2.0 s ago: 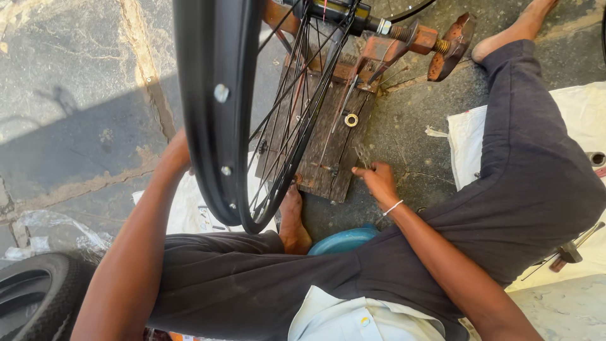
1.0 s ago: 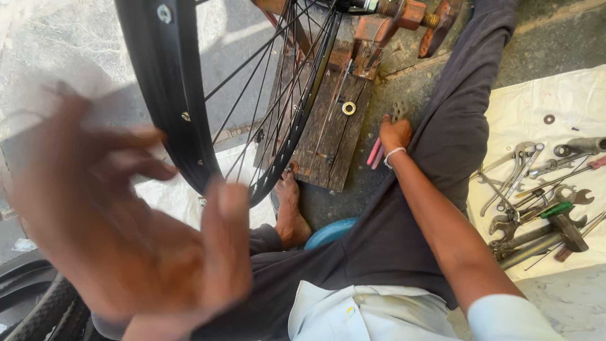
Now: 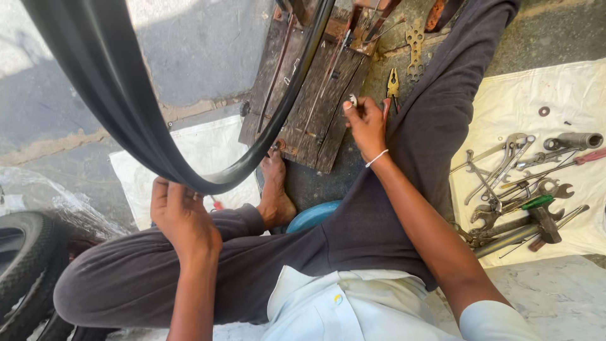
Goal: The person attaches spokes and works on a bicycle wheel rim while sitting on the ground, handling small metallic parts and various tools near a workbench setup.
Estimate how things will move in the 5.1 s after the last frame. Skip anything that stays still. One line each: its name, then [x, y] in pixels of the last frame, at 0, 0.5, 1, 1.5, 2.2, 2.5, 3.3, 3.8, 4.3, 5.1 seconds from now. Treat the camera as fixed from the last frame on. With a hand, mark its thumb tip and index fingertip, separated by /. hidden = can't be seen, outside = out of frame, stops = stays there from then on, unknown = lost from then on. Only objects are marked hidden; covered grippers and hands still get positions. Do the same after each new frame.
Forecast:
black spoked bicycle wheel: [194, 81] [228, 90] [238, 92] [230, 95] [211, 99] [196, 86] [193, 87] [223, 82] outside outside
small round metal spoke key: [352, 100] [302, 115] [295, 109] [295, 107] [296, 108] [298, 108] [301, 107] [268, 150] hidden hidden
left hand: [177, 176]/[180, 177] [220, 168]/[223, 161] [236, 174]/[238, 166] [259, 167]/[250, 154] [264, 168]/[250, 154] [220, 180]/[193, 171] [261, 167]/[244, 151] [242, 192]/[213, 170] [218, 128]/[164, 65] [215, 119]/[152, 31]
right hand: [345, 101]/[345, 103] [309, 124]/[313, 113] [305, 117]/[306, 106] [303, 118]/[304, 107] [303, 120]/[304, 110] [303, 119]/[304, 109] [302, 121]/[303, 110] [283, 154]/[282, 133] [216, 111]/[168, 41] [206, 86]/[201, 42]

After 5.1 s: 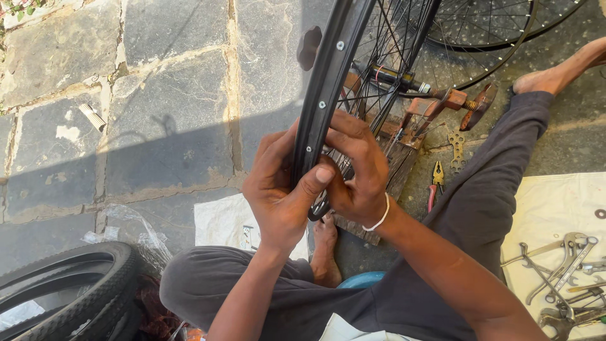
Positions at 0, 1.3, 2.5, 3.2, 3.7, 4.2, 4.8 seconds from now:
black spoked bicycle wheel: [360, 90] [309, 156] [298, 160] [298, 158] [300, 147] [316, 146] [313, 149]
left hand: [326, 167]/[301, 121] [301, 212]/[298, 208] [316, 222]/[316, 217] [331, 219]/[318, 207] [289, 223]/[279, 210] [313, 207]/[285, 183] [319, 224]/[305, 212]
right hand: [320, 151]/[328, 127] [355, 198]/[357, 189] stops

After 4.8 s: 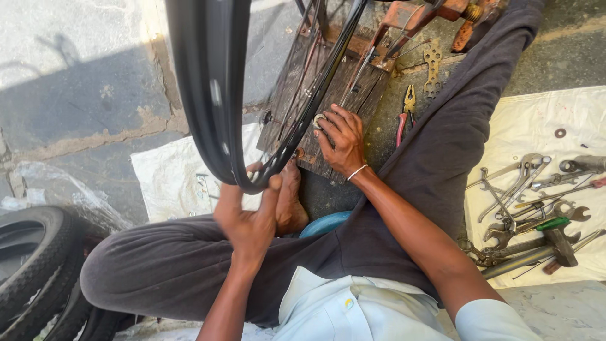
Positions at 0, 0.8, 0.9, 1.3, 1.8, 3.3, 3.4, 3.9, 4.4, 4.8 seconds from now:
black spoked bicycle wheel: [256, 81] outside outside outside [305, 33] [261, 90] [259, 91] [255, 90] [252, 83] [251, 88]
small round metal spoke key: [320, 121] hidden hidden hidden outside [323, 118] stops
left hand: [273, 179]/[255, 164] [265, 105]/[210, 28] [264, 91]/[215, 19] [269, 94]/[221, 5] [224, 92]/[204, 17] [255, 172]/[255, 165] [261, 172]/[257, 162] [285, 173]/[269, 156] [265, 182]/[241, 166] [254, 157]/[198, 128]
right hand: [317, 131]/[320, 120] [257, 84]/outside [263, 62]/outside [254, 66]/[269, 28] [359, 34]/[371, 16] [322, 129]/[323, 118] stops

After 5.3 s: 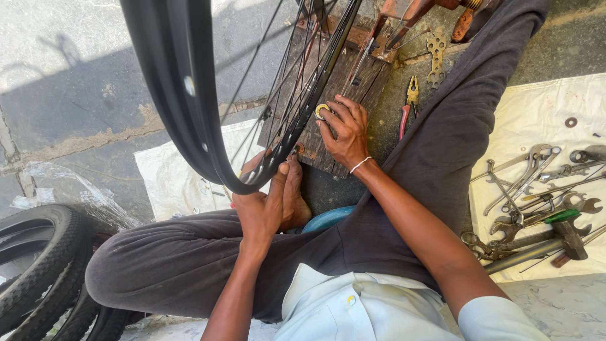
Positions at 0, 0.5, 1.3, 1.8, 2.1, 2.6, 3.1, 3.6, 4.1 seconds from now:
black spoked bicycle wheel: [237, 81] [249, 90] hidden hidden hidden [280, 40] [316, 29] [316, 29] [316, 22]
small round metal spoke key: [322, 111] [291, 141] [253, 54] outside outside [366, 134] [377, 128] [376, 136] [328, 160]
left hand: [283, 167]/[268, 155] [269, 195]/[217, 165] [253, 105]/[198, 42] [251, 96]/[207, 8] outside [221, 64]/[234, 64] [313, 84]/[303, 85] [320, 81]/[306, 85] [318, 81]/[306, 85]
right hand: [321, 123]/[323, 113] [300, 153]/[296, 137] [223, 59]/[239, 27] [242, 83]/[246, 34] outside [364, 135]/[368, 133] [372, 132]/[379, 129] [365, 137]/[375, 134] [313, 159]/[314, 147]

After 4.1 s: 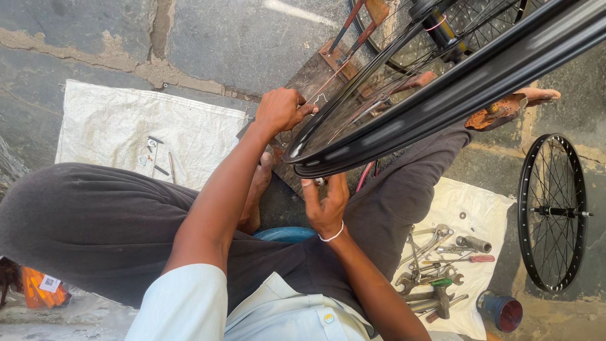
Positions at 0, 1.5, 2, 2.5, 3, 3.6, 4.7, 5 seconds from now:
black spoked bicycle wheel: [426, 76] [429, 88] [412, 89] [420, 100] outside outside [359, 79] [416, 85]
small round metal spoke key: [319, 181] [295, 186] [302, 181] [318, 148] [338, 125] [390, 87] [346, 175] [341, 174]
left hand: [319, 110]/[302, 107] [316, 110]/[301, 107] [314, 109]/[301, 104] [266, 113]/[274, 135] [314, 130]/[305, 116] [410, 71]/[395, 47] [297, 109]/[287, 107] [314, 115]/[299, 107]
right hand: [306, 176]/[311, 165] [286, 169]/[297, 173] [292, 174]/[303, 176] [315, 163]/[323, 139] [328, 158]/[324, 113] [379, 102]/[399, 82] [344, 175]/[342, 175] [339, 173]/[338, 174]

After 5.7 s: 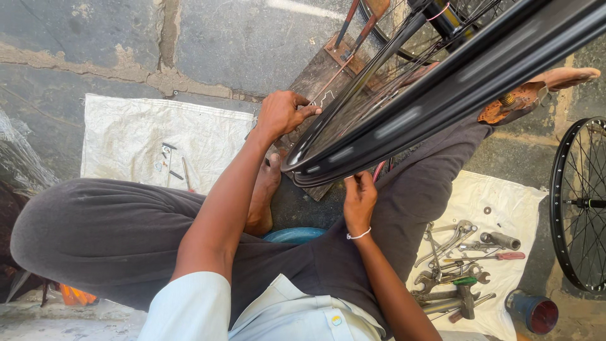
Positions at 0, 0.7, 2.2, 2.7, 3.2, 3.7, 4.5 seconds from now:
black spoked bicycle wheel: [426, 76] [425, 79] [425, 82] [420, 86] [409, 88] [391, 86] [361, 77]
small round metal spoke key: [348, 177] [312, 193] hidden [308, 211] [305, 202] [304, 185] [326, 186]
right hand: [348, 174]/[346, 174] [297, 188]/[302, 176] [295, 166]/[299, 162] [287, 196]/[312, 210] [288, 185]/[310, 203] [295, 173]/[301, 164] [316, 192]/[320, 190]

